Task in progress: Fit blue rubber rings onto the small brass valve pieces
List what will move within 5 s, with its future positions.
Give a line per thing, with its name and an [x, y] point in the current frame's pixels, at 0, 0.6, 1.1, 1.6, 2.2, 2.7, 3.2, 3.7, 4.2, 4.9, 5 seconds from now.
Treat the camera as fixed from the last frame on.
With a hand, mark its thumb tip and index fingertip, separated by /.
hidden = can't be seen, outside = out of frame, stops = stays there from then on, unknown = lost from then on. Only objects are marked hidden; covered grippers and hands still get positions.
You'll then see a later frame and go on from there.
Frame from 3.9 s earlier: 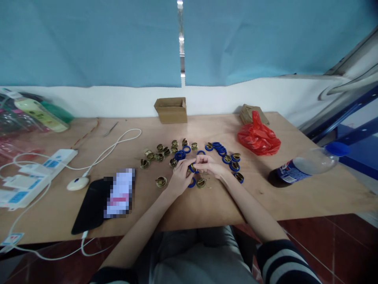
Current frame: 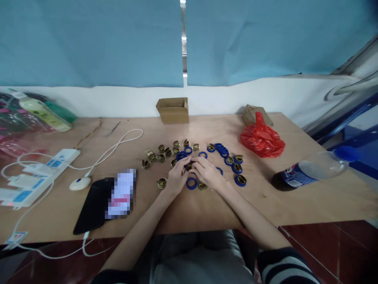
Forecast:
brass valve with blue ring: [188, 166] [189, 166] [193, 165] [193, 166] [193, 165] [193, 166] [194, 167] [195, 168] [198, 163] [250, 171] [251, 172]
left hand: [187, 167]/[191, 159] [189, 168]/[191, 160] [191, 168]/[191, 159] [196, 170]/[193, 160] [197, 169]/[194, 159] [192, 170]/[193, 158] [193, 171]/[194, 161] [196, 173]/[193, 170] [197, 170]/[193, 159] [185, 164]/[183, 155] [184, 164]/[181, 156]
right hand: [191, 170]/[191, 170] [190, 171]/[188, 167] [188, 168]/[195, 162] [192, 165]/[195, 162] [195, 161]/[197, 161] [190, 170]/[192, 164] [190, 171]/[190, 165] [188, 176]/[193, 167] [198, 159]/[200, 162] [254, 165]/[257, 169] [257, 166]/[259, 170]

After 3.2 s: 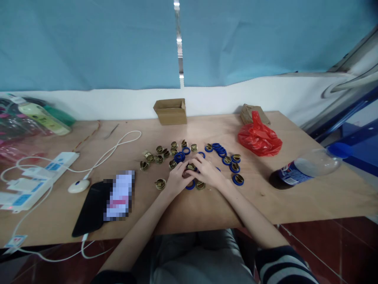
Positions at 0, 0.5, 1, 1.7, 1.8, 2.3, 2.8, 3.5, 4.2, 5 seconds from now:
brass valve with blue ring: [191, 167] [193, 168] [195, 164] [248, 170] [248, 171] [250, 175] stops
small brass valve piece: [172, 164] [172, 164] [172, 164] [174, 163] [175, 163] [176, 162] [180, 160] [184, 161] [192, 162] [192, 164]
blue rubber ring: hidden hidden hidden [190, 166] [190, 166] [190, 166] [190, 167] [195, 158] [193, 163] [192, 164]
left hand: [191, 172]/[191, 161] [194, 174]/[191, 170] [194, 170]/[191, 160] [183, 164]/[181, 156] [182, 165]/[179, 156] [178, 165]/[177, 158] [180, 163]/[179, 154] [189, 165]/[183, 157] [193, 168]/[192, 160] [189, 165]/[190, 160]
right hand: [187, 171]/[188, 166] [186, 176]/[190, 167] [195, 159]/[197, 162] [251, 164]/[254, 168] [254, 165]/[256, 169] [254, 167]/[256, 170] [192, 170]/[189, 166] [196, 154]/[192, 159] [194, 157]/[196, 159] [195, 159]/[193, 161]

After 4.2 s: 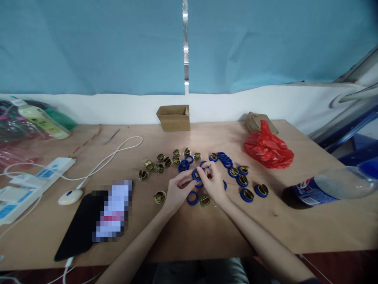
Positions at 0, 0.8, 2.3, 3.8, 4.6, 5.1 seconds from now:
small brass valve piece: [197, 174] [196, 176] [198, 182] [193, 173] [193, 171] [190, 175]
left hand: [198, 181]/[196, 171] [193, 177]/[194, 170] [194, 179]/[189, 177] [193, 181]/[186, 167] [192, 175]/[194, 169] [197, 181]/[190, 170]
right hand: [198, 168]/[200, 170] [199, 170]/[197, 172] [200, 179]/[192, 177] [197, 173]/[196, 174] [197, 177]/[195, 176] [209, 184]/[209, 183]

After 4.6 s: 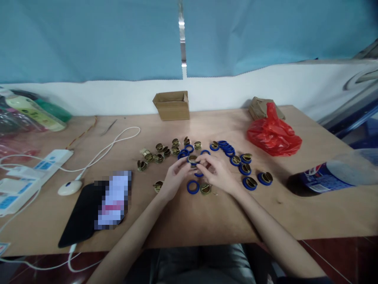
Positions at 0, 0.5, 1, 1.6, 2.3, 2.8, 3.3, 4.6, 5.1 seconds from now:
small brass valve piece: [193, 160] [190, 164] [192, 164] [192, 164] [192, 165] stops
blue rubber ring: [193, 161] [190, 165] [192, 165] [192, 166] [192, 166] [193, 166] [194, 167] [196, 169] [193, 168]
left hand: [191, 164]/[194, 158] [197, 170]/[190, 159] [198, 169]/[192, 160] [198, 170]/[192, 160] [199, 171]/[192, 161] [201, 174]/[193, 163] [201, 175]/[195, 163] [202, 176]/[196, 162] [198, 173]/[192, 162]
right hand: [198, 166]/[196, 164] [210, 173]/[210, 172] [207, 172]/[208, 167] [209, 172]/[208, 169] [205, 169]/[203, 167] [202, 166]/[207, 157] [202, 162]/[205, 165] [197, 169]/[201, 171] [193, 174]/[199, 173]

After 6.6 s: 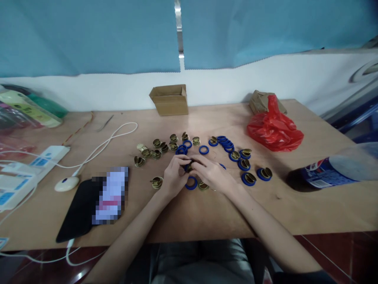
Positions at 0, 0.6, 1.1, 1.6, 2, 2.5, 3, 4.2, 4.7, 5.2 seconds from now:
left hand: [194, 168]/[189, 163] [194, 169]/[188, 165] [192, 168]/[188, 167] [190, 168]/[188, 168] [192, 169]/[187, 170] [191, 169]/[185, 167] [193, 170]/[188, 163] [194, 170]/[188, 160] [196, 170]/[188, 159] [191, 166]/[183, 155]
right hand: [192, 171]/[191, 170] [192, 171]/[192, 171] [192, 171]/[191, 171] [193, 170]/[192, 173] [193, 173]/[189, 172] [190, 172]/[189, 171] [187, 170]/[194, 168] [193, 164]/[195, 164] [198, 166]/[193, 166] [195, 166]/[190, 163]

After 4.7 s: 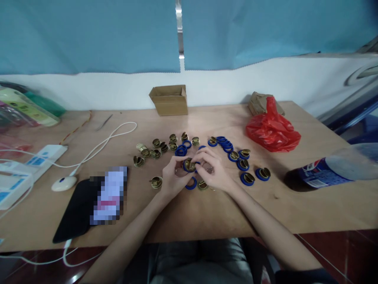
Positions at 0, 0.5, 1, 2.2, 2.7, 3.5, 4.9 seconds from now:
left hand: [195, 170]/[188, 159] [191, 166]/[182, 155] [191, 167]/[183, 155] [197, 168]/[190, 154] [194, 165]/[193, 158] [193, 162]/[188, 151] [194, 163]/[189, 152]
right hand: [198, 165]/[193, 166] [194, 166]/[190, 163] [193, 167]/[189, 165] [190, 164]/[192, 162] [195, 154]/[199, 166] [210, 153]/[211, 157] [204, 164]/[205, 162]

